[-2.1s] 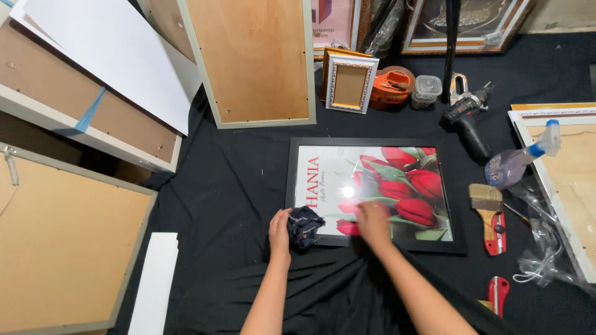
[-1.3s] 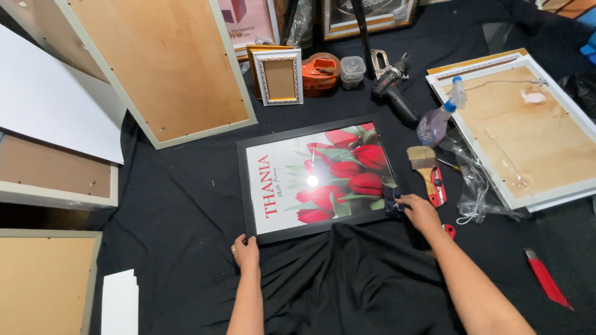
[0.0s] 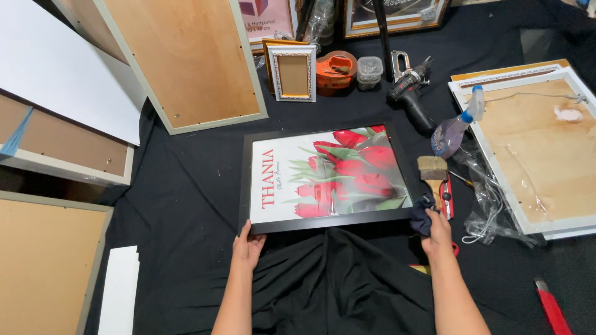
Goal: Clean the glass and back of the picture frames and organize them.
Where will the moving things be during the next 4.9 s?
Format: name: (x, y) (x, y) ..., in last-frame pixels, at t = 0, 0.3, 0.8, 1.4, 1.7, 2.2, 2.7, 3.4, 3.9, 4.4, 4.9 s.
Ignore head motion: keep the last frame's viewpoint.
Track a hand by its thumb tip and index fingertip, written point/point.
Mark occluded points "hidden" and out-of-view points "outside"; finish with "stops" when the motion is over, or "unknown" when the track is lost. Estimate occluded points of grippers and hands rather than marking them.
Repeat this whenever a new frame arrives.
black picture frame with red tulip print: (331, 174) (327, 178) (318, 183) (324, 181) (322, 186) (322, 185) (320, 190) (331, 192) (324, 189) (311, 199) (350, 207)
dark navy cleaning cloth: (421, 220) (431, 217) (399, 218) (250, 227) (314, 238) (245, 230) (381, 240) (424, 243) (425, 238) (412, 255) (444, 254)
left hand: (250, 218)/(249, 221) (239, 221)/(257, 221) (225, 225)/(258, 223) (221, 234)/(259, 222) (219, 244)/(261, 226) (225, 246)/(261, 227) (219, 244)/(254, 228) (237, 235)/(259, 229) (289, 234)/(294, 229) (296, 240)/(299, 238) (311, 233)/(309, 224)
right hand: (426, 208)/(429, 203) (439, 212)/(440, 210) (404, 223)/(406, 209) (235, 243)/(229, 228) (319, 235)/(317, 221) (231, 250)/(228, 230) (392, 243)/(378, 219) (424, 218)/(423, 213) (415, 227)/(407, 222) (404, 229)/(394, 232) (438, 215)/(427, 218)

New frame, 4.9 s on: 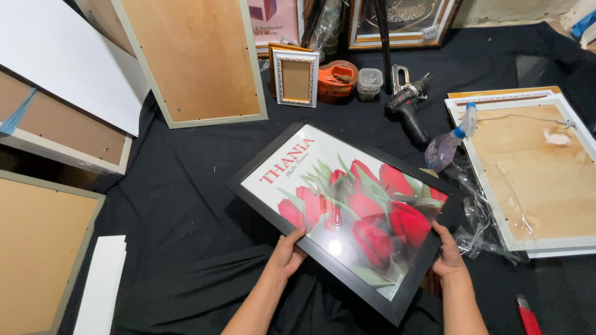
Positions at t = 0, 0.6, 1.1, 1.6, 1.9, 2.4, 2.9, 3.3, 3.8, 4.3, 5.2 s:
black picture frame with red tulip print: (346, 207) (347, 181) (330, 167) (323, 167) (318, 170) (317, 171) stops
dark navy cleaning cloth: (436, 261) (399, 260) (365, 245) (385, 248) (383, 207) (299, 227) (375, 216) (278, 232) (362, 219) (273, 231) (373, 222)
left hand: (306, 228)/(304, 220) (294, 174)/(297, 179) (264, 212)/(293, 219) (273, 223)/(292, 222) (271, 222)/(288, 221) (269, 219)/(288, 225) (263, 216)/(279, 222) (263, 223)/(282, 225) (258, 224)/(276, 222) (258, 220)/(277, 224) (229, 249)/(267, 241)
right hand: (433, 221)/(421, 223) (401, 228)/(393, 226) (369, 213)/(364, 217) (383, 222)/(380, 235) (428, 181)/(407, 179) (291, 231)/(299, 221) (376, 215)/(376, 208) (272, 243)/(276, 226) (364, 222)/(363, 210) (254, 245)/(264, 223) (383, 225)/(369, 215)

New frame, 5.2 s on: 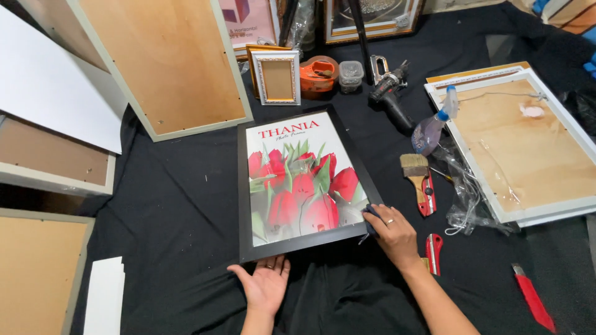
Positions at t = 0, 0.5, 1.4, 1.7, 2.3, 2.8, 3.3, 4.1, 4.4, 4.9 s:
black picture frame with red tulip print: (304, 175) (287, 186) (324, 209) (332, 194) (323, 186) (312, 186) (308, 187) (305, 193) (308, 191) (307, 187)
dark navy cleaning cloth: (371, 221) (345, 252) (394, 233) (384, 236) (364, 234) (348, 236) (423, 249) (386, 190) (377, 190) (254, 251)
left hand: (227, 267)/(266, 253) (305, 239)/(306, 237) (294, 267)/(294, 256) (280, 241)/(282, 238) (258, 236)/(267, 238) (249, 245)/(264, 244) (247, 245)/(262, 245) (245, 248)/(256, 247) (246, 246)/(258, 249) (246, 238)/(261, 240)
right hand: (382, 222)/(366, 213) (350, 250)/(339, 243) (389, 214)/(376, 210) (380, 216)/(378, 209) (359, 212)/(362, 210) (344, 218)/(347, 214) (420, 232)/(423, 224) (393, 190)/(393, 182) (369, 194)/(380, 187) (253, 262)/(249, 243)

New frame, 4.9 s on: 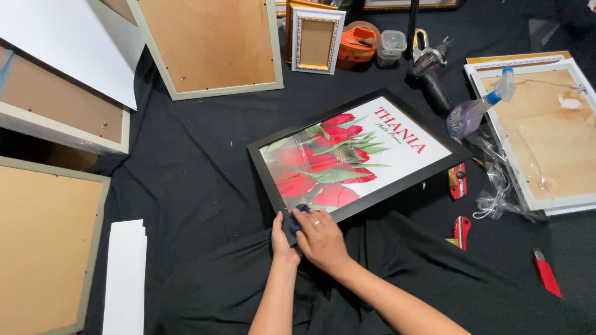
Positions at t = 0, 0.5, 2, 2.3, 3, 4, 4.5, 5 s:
black picture frame with red tulip print: (350, 160) (350, 158) (348, 158) (338, 157) (339, 155) (346, 157) (350, 161) (361, 168)
dark navy cleaning cloth: (299, 220) (328, 199) (296, 203) (415, 150) (305, 139) (392, 182) (417, 203) (427, 209)
left hand: (283, 207)/(297, 210) (284, 207)/(296, 213) (281, 212)/(294, 210) (283, 209)/(295, 210) (296, 209)/(303, 212) (296, 206)/(304, 207) (302, 211)/(300, 206) (287, 212)/(295, 209)
right hand: (298, 231)/(294, 212) (327, 210)/(325, 202) (303, 208)/(289, 197) (413, 149)/(415, 139) (310, 143)/(302, 129) (400, 194)/(391, 175) (430, 176)/(417, 173) (431, 183)/(430, 178)

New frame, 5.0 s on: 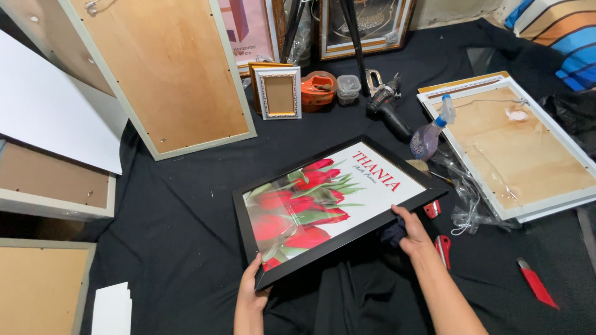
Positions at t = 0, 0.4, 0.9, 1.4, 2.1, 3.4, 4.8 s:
black picture frame with red tulip print: (326, 201) (326, 209) (325, 208) (335, 202) (340, 190) (340, 196) (335, 198)
dark navy cleaning cloth: (394, 232) (391, 247) (392, 250) (409, 219) (309, 204) (306, 214) (412, 166)
left hand: (262, 253)/(270, 249) (247, 261)/(256, 259) (232, 272)/(210, 242) (249, 241)/(241, 240) (252, 219)/(232, 225) (253, 228)/(232, 234) (245, 228)/(231, 228)
right hand: (392, 206)/(393, 202) (390, 219)/(393, 215) (390, 218)/(389, 220) (416, 175)/(406, 185) (278, 204)/(283, 201) (242, 222)/(261, 220) (419, 165)/(412, 161)

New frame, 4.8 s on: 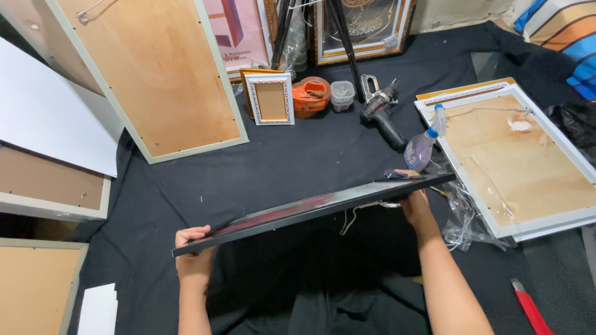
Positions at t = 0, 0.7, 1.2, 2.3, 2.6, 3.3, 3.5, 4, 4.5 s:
black picture frame with red tulip print: (312, 207) (297, 220) (290, 225) (303, 184) (292, 189) (290, 189) (291, 190) stops
dark navy cleaning cloth: (396, 177) hidden hidden hidden (336, 242) (301, 234) (247, 252) (250, 251) (380, 206)
left hand: (218, 235)/(203, 236) (195, 250)/(192, 245) (222, 251)/(210, 240) (243, 253)/(263, 268) (245, 246)/(266, 241) (230, 241)/(259, 246) (233, 243)/(261, 236) (236, 246)/(261, 242) (232, 245)/(259, 243)
right hand: (402, 176)/(396, 172) (384, 204)/(375, 218) (390, 217)/(377, 218) (348, 220)/(364, 208) (330, 223)/(341, 207) (296, 239)/(296, 227) (237, 270)/(230, 260) (236, 264)/(234, 255) (380, 204)/(379, 205)

